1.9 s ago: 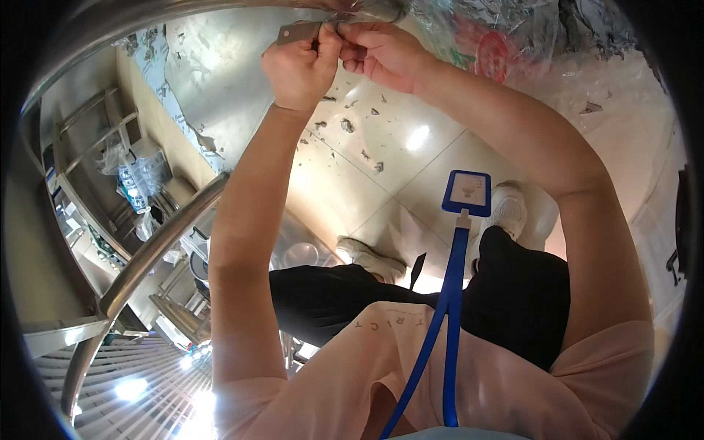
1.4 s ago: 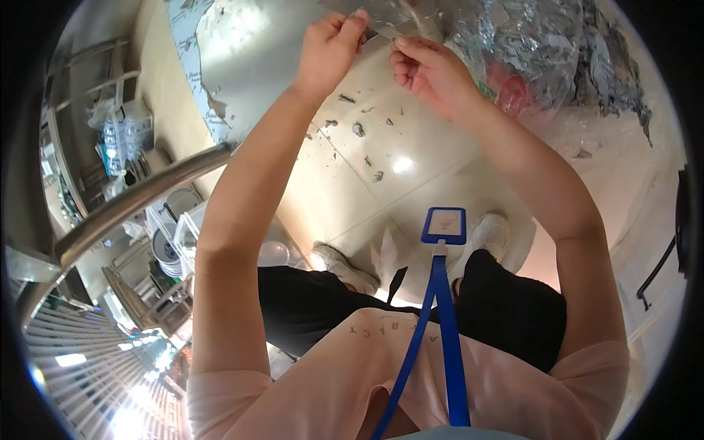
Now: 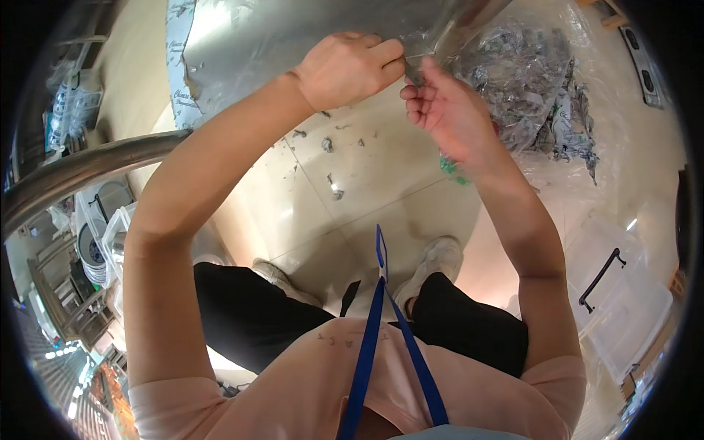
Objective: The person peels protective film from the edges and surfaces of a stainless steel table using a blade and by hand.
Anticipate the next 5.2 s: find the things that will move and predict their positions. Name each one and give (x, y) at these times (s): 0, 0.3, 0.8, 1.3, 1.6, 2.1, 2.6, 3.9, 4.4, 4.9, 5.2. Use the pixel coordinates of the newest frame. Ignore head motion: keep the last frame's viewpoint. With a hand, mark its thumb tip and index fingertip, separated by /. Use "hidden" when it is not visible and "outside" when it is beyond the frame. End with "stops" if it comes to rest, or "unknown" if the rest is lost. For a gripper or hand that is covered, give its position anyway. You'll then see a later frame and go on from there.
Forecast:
flat metal scraper blade: (410, 70) (409, 61) (405, 59) (409, 55) (406, 59) (411, 68) (417, 63) (399, 168) (387, 69) (404, 61) (409, 68)
left hand: (381, 70)/(387, 66) (379, 44)/(376, 39) (409, 17)/(392, 28) (410, 31)/(402, 37) (410, 30)/(405, 35) (408, 33)/(399, 36) (410, 35)/(400, 43) (376, 128)/(383, 115) (380, 44)/(377, 52) (399, 41)/(396, 47) (404, 56)/(399, 61)
right hand: (431, 59)/(417, 76) (416, 65)/(410, 72) (414, 61)/(408, 65) (412, 63)/(410, 69) (411, 63)/(408, 69) (418, 65)/(413, 70) (427, 63)/(422, 70) (414, 175)/(417, 183) (395, 67)/(390, 74) (412, 62)/(407, 71) (418, 75)/(408, 81)

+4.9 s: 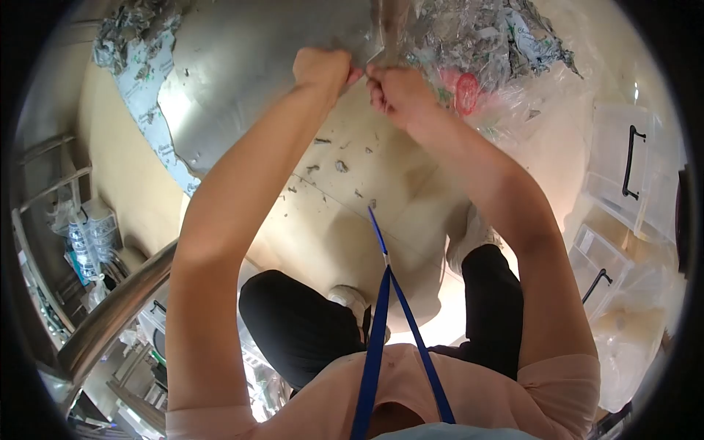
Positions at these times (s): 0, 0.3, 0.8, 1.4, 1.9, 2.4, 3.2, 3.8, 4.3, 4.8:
flat metal scraper blade: (362, 68) (370, 73) (369, 69) (356, 55) (345, 64) (346, 63) (338, 60) (340, 59) (332, 56) (338, 51)
left hand: (348, 53)/(348, 60) (360, 64)/(358, 71) (359, 63)/(363, 69) (341, 69)/(346, 59) (323, 75)/(332, 66) (327, 78)/(327, 71) (320, 78)/(321, 68) (318, 78)/(321, 68) (310, 75)/(313, 65) (316, 71)/(322, 60)
right hand: (369, 66)/(369, 75) (380, 74)/(375, 84) (387, 84)/(380, 93) (370, 59)/(376, 70) (368, 77)/(365, 65) (363, 71)/(363, 65) (343, 98)/(346, 61) (340, 112)/(349, 62) (335, 118)/(344, 64) (334, 101)/(349, 56)

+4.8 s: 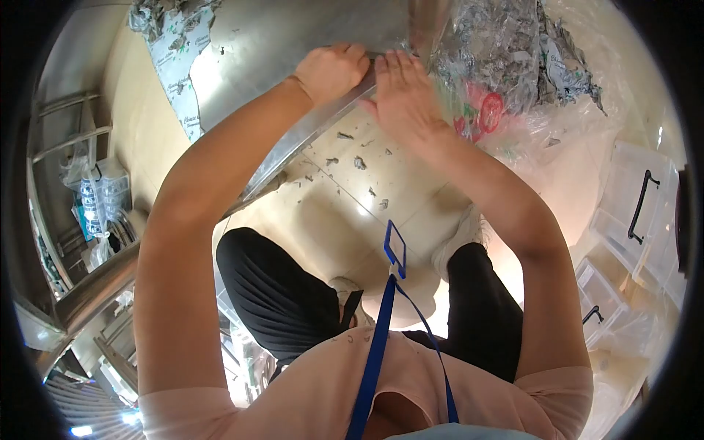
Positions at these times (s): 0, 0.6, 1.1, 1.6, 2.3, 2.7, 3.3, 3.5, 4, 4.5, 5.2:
flat metal scraper blade: (374, 55) (388, 64) (399, 79) (408, 69) (408, 66) (422, 138) (403, 71) (397, 71) (400, 78) (405, 77) (408, 74)
left hand: (351, 71)/(358, 61) (364, 58)/(361, 48) (385, 61)/(384, 65) (389, 53)/(387, 57) (395, 44)/(394, 50) (400, 113)/(406, 100) (386, 64)/(375, 74) (391, 43)/(394, 54) (389, 56)/(384, 58) (404, 61)/(399, 65) (394, 57)/(391, 65)
right hand: (364, 102)/(384, 61) (403, 75)/(398, 83) (410, 89)/(405, 97) (421, 79)/(416, 83) (419, 78)/(414, 84) (435, 148)/(434, 160) (416, 83)/(407, 90) (405, 72)/(396, 76) (405, 82)/(398, 88) (410, 86)/(403, 91) (411, 83)/(403, 90)

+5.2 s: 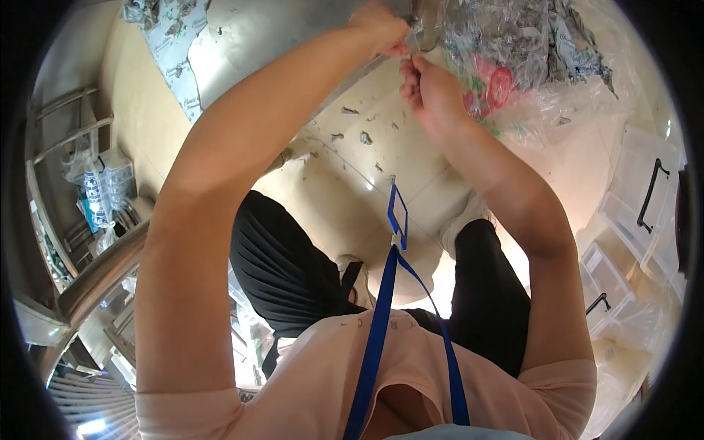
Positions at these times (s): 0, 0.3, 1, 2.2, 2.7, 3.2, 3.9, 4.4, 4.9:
flat metal scraper blade: (412, 45) (414, 106) (348, 124) (275, 163) (280, 154) (285, 152) (301, 134) (291, 147) (291, 141)
left hand: (398, 29)/(395, 36) (406, 19)/(401, 10) (308, 149)/(307, 160) (286, 158)/(283, 157) (288, 158)/(283, 157) (296, 155)/(290, 153) (319, 135)/(313, 135) (305, 145)/(296, 142) (309, 140)/(301, 136)
right hand: (416, 54)/(407, 60) (424, 118)/(418, 132) (374, 132)/(372, 126) (278, 165)/(272, 166) (286, 145)/(278, 156) (290, 149)/(286, 156) (300, 134)/(293, 143) (295, 146)/(284, 151) (295, 140)/(284, 149)

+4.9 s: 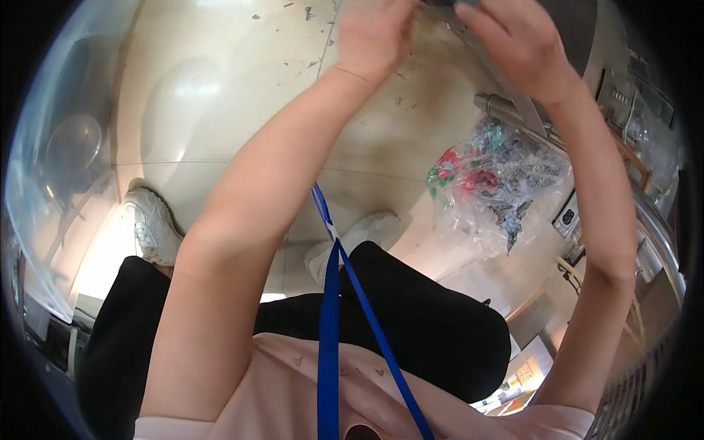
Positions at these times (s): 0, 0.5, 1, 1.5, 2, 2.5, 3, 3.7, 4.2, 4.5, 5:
flat metal scraper blade: (438, 3) hidden hidden hidden (486, 21) (478, 40) (486, 50) (495, 62) (512, 98) hidden hidden
left hand: (405, 18)/(415, 7) (415, 12)/(423, 5) (434, 23)/(441, 15) (421, 8)/outside (447, 11)/(440, 6) (449, 41)/(450, 37) (429, 12)/(429, 10) (469, 59)/(470, 55) (488, 89)/(486, 87) (488, 77)/(490, 76) (487, 80)/(488, 78)
right hand: (483, 30)/(476, 13) (492, 40)/(486, 19) (506, 47)/(506, 35) (503, 6)/(511, 6) (526, 27)/(534, 27) (522, 73)/(528, 70) (508, 52)/(522, 53) (528, 92)/(523, 75) (538, 120)/(533, 103) (536, 115)/(545, 113) (535, 113)/(544, 113)

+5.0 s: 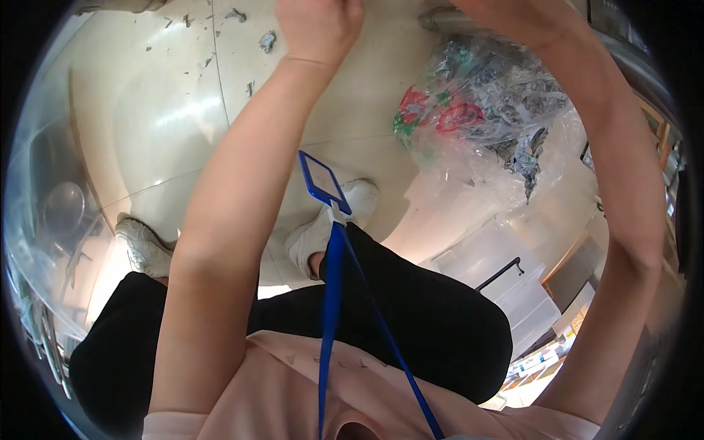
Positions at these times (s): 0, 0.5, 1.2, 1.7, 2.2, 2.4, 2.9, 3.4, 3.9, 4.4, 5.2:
flat metal scraper blade: hidden hidden (402, 37) (429, 39) (604, 177) (636, 236) (613, 168) (608, 131) (603, 120) (589, 115) (580, 121)
small scrap of protective film: hidden hidden (424, 64) (448, 71) hidden hidden hidden hidden hidden hidden hidden
left hand: outside outside outside/(385, 19) (436, 58)/(437, 63) (578, 184)/(593, 171) (500, 87)/(498, 75) (461, 9)/(469, 9) (494, 37)/(530, 19) (521, 8)/outside outside/(461, 22) (463, 5)/(470, 7)
right hand: outside outside (434, 75)/(437, 78) (450, 78)/(452, 81) (626, 311)/(611, 307) (616, 260)/(618, 258) (598, 206)/(603, 198) (604, 177)/(596, 162) (598, 162)/(591, 150) (586, 152)/(583, 140) (577, 157)/(572, 146)

